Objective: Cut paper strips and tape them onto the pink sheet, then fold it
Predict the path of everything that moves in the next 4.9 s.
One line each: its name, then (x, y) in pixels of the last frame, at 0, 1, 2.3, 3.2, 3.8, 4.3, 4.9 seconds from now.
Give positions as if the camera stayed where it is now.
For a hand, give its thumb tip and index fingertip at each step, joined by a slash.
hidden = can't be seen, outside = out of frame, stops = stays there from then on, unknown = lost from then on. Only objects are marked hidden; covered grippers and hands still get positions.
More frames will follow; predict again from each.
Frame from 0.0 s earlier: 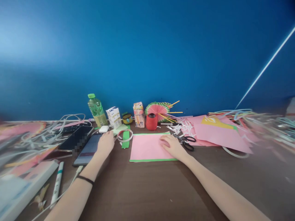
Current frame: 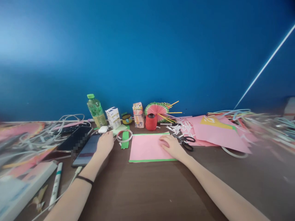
light green paper sheet: (118, 130) (119, 114) (140, 137) (136, 133) (132, 127) (133, 128) (134, 129)
black-handled scissors: (185, 142) (185, 142) (186, 139) (178, 143) (170, 146) (164, 147) (164, 146)
left hand: (113, 138)/(113, 136) (113, 121)/(114, 121) (140, 140)/(136, 130) (135, 135)/(134, 129) (133, 131)/(130, 125) (135, 132)/(131, 127) (135, 133)/(132, 128)
right hand: (162, 144)/(159, 141) (162, 143)/(160, 140) (190, 143)/(181, 138) unknown

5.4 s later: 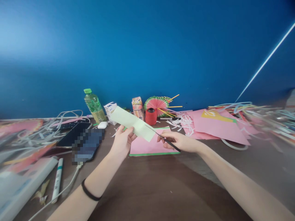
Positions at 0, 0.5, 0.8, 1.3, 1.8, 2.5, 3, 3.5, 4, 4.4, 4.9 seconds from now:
light green paper sheet: (133, 123) (133, 124) (134, 125) (137, 126) (141, 129) (141, 129) (141, 130) (141, 131) (148, 139) stops
left hand: (134, 127)/(131, 122) (134, 127)/(131, 122) (138, 128)/(132, 122) (142, 130)/(134, 122) (146, 134)/(138, 124) (146, 133)/(137, 125) (146, 134)/(138, 125) (139, 129)/(134, 123) (147, 133)/(141, 125) stops
right hand: (162, 146)/(158, 143) (163, 147)/(159, 144) (162, 147)/(159, 144) (162, 147)/(159, 145) (160, 146)/(156, 146) (159, 147)/(159, 147) (159, 147)/(157, 146) (160, 150)/(159, 149) (159, 146)/(158, 148) (158, 145)/(154, 146) (157, 147)/(152, 145)

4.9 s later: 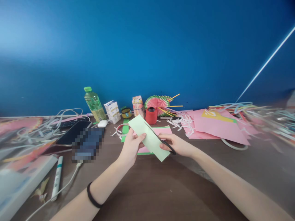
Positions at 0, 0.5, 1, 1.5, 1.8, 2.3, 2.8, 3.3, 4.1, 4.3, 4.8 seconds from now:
light green paper sheet: (149, 138) (148, 139) (152, 144) (154, 146) (153, 146) (154, 148) (147, 146) (140, 151) (152, 144) (152, 145) (152, 142)
black-handled scissors: (161, 140) (160, 141) (160, 140) (160, 139) (160, 140) (160, 140) (165, 135) (160, 139) (162, 136) stops
left hand: (148, 133)/(142, 124) (144, 130)/(142, 125) (145, 130)/(146, 131) (148, 132)/(149, 133) (147, 132)/(148, 133) (146, 132)/(148, 133) (142, 132)/(142, 131) (139, 130)/(140, 132) (147, 133)/(140, 129) (149, 136)/(138, 128) (147, 133)/(153, 134)
right hand: (158, 146)/(152, 144) (158, 148)/(154, 146) (157, 145)/(154, 146) (156, 143)/(154, 145) (156, 145)/(154, 145) (156, 145)/(152, 144) (163, 128)/(160, 135) (153, 144)/(157, 141) (156, 143)/(157, 137) (156, 142)/(157, 136) (157, 141)/(158, 135)

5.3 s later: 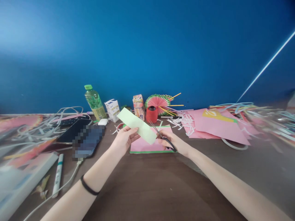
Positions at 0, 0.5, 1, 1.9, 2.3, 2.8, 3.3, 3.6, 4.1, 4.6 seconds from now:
light green paper sheet: (137, 126) (140, 128) (140, 128) (141, 129) (141, 130) (137, 130) (143, 136) stops
black-handled scissors: (162, 138) (161, 140) (161, 140) (161, 140) (161, 140) (163, 140) (162, 146) stops
left hand: (139, 129)/(138, 126) (141, 131)/(141, 128) (142, 132)/(141, 129) (142, 132)/(142, 129) (141, 131)/(142, 128) (140, 129)/(139, 128) (145, 133)/(144, 136) stops
right hand: (157, 140)/(158, 139) (157, 147)/(155, 143) (156, 148)/(154, 143) (157, 148)/(153, 143) (156, 148)/(156, 145) (161, 146)/(161, 149) (159, 154)/(160, 154) (159, 154)/(160, 154) stops

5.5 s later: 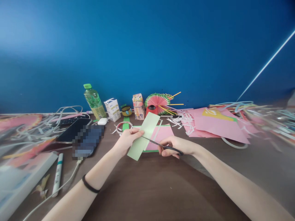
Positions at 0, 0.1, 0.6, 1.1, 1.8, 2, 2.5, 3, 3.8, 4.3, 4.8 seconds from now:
light green paper sheet: (144, 136) (144, 136) (132, 129) (121, 133) (120, 125) (110, 136) stops
black-handled scissors: (163, 146) (163, 146) (167, 141) (162, 140) (163, 136) (164, 136) (178, 127) (188, 135) (190, 137) stops
long thin light green paper strip: (158, 131) (158, 131) (158, 131) (158, 131) (158, 131) (158, 131) (158, 131) (158, 131) (164, 139) (163, 142) (163, 143)
short thin light green paper strip: hidden hidden (150, 138) (150, 138) (150, 138) (148, 137) (142, 140) (140, 144) (142, 141) stops
left hand: (146, 133)/(146, 133) (146, 133)/(146, 134) (134, 127)/(134, 130) (119, 132)/(120, 125) (119, 128)/(122, 125) (144, 140)/(146, 138) (141, 139)/(140, 144) (141, 143)/(134, 146) (140, 142)/(136, 146) (140, 141)/(135, 145) (138, 140)/(134, 144)
right hand: (160, 156)/(162, 154) (160, 156)/(162, 155) (164, 149)/(165, 149) (161, 150)/(160, 142) (163, 145)/(162, 136) (161, 146)/(161, 137) (177, 134)/(176, 128) (190, 136)/(184, 132) (149, 152)/(146, 141) (150, 151)/(145, 142) (150, 152)/(146, 143)

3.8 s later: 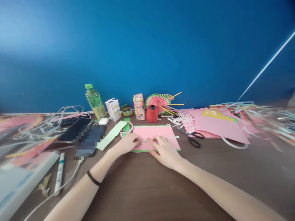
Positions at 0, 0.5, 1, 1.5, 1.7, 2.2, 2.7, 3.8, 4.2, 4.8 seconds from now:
white tape roll: (127, 127) (127, 127) (127, 127) (127, 127) (127, 127) (127, 127) (127, 127) (128, 118) (145, 126) (152, 134)
long thin light green paper strip: (165, 138) (164, 142) (164, 143) (163, 143) (163, 142) (163, 142) (163, 142) (164, 141) (159, 143) (159, 143)
left hand: (141, 142)/(137, 145) (141, 140)/(136, 145) (138, 140)/(135, 143) (138, 140)/(136, 143) (139, 140)/(136, 143) (137, 141)/(135, 143) (137, 138)/(136, 140) (126, 124)/(125, 124) (138, 132)/(138, 133) (147, 139)/(150, 143)
right hand: (150, 151)/(147, 140) (150, 151)/(146, 142) (150, 151)/(146, 143) (151, 151)/(147, 146) (151, 152)/(147, 146) (151, 152)/(146, 146) (152, 151)/(147, 146) (156, 146)/(150, 145) (161, 135)/(157, 125) (160, 134)/(156, 131)

